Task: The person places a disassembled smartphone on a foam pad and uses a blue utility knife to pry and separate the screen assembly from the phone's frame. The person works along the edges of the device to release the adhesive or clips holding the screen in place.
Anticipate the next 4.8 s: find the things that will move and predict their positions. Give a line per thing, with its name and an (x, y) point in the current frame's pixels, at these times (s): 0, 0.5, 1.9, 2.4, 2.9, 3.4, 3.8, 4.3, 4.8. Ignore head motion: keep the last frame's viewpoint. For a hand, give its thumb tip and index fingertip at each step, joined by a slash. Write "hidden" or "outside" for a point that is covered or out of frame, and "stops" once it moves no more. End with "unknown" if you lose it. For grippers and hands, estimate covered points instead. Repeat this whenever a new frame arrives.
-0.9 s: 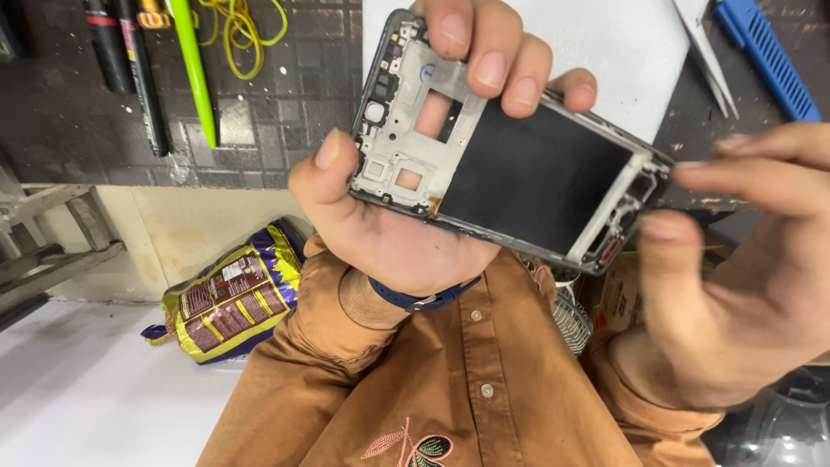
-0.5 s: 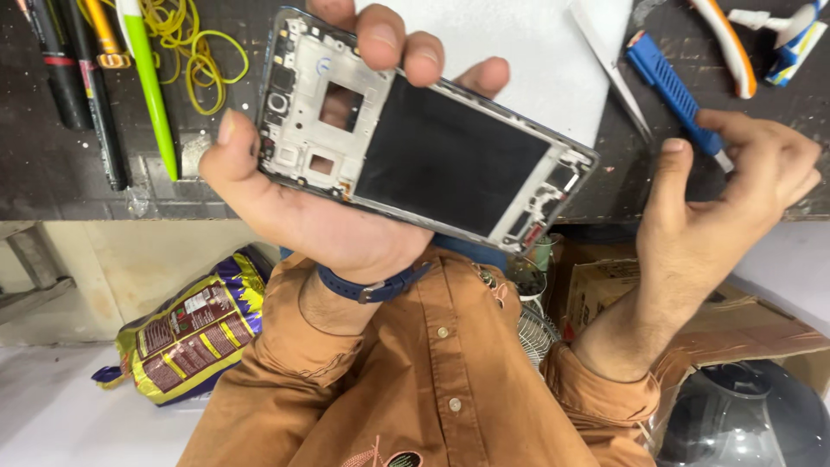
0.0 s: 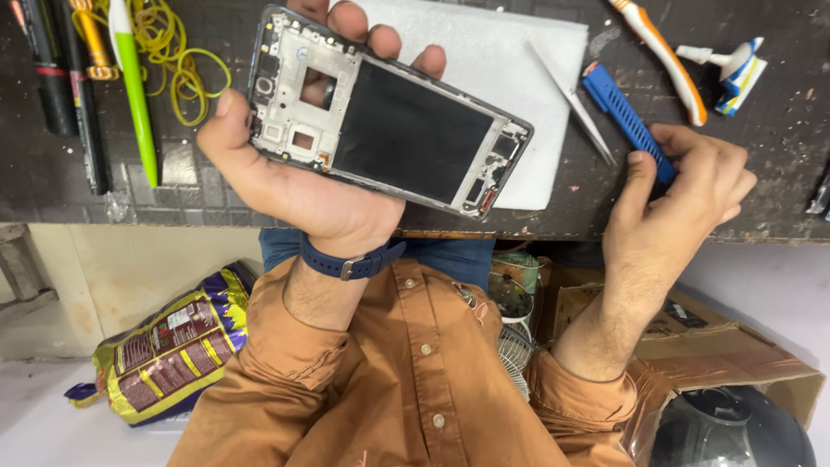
disassembled smartphone frame: (385, 117) (489, 148) (408, 135) (406, 133) (409, 136) (415, 140) (420, 147) hidden hidden
blue utility knife: (630, 123) (797, 253) (480, 196) (484, 180) (473, 149) (488, 188) (475, 151) (462, 117) (463, 123)
left hand: (230, 109)/(320, 35) (333, 131)/(445, 74) (302, 135)/(395, 83) (311, 140)/(396, 87) (323, 149)/(404, 92) (336, 153)/(405, 97) (348, 166)/(411, 110) unknown
right hand: (649, 161)/(659, 146) (774, 251)/(793, 239) (465, 207)/(533, 207) (468, 204)/(523, 202) (461, 179)/(518, 173) (454, 201)/(504, 196) (444, 182)/(476, 165) (436, 179)/(452, 143) (447, 173)/(471, 145)

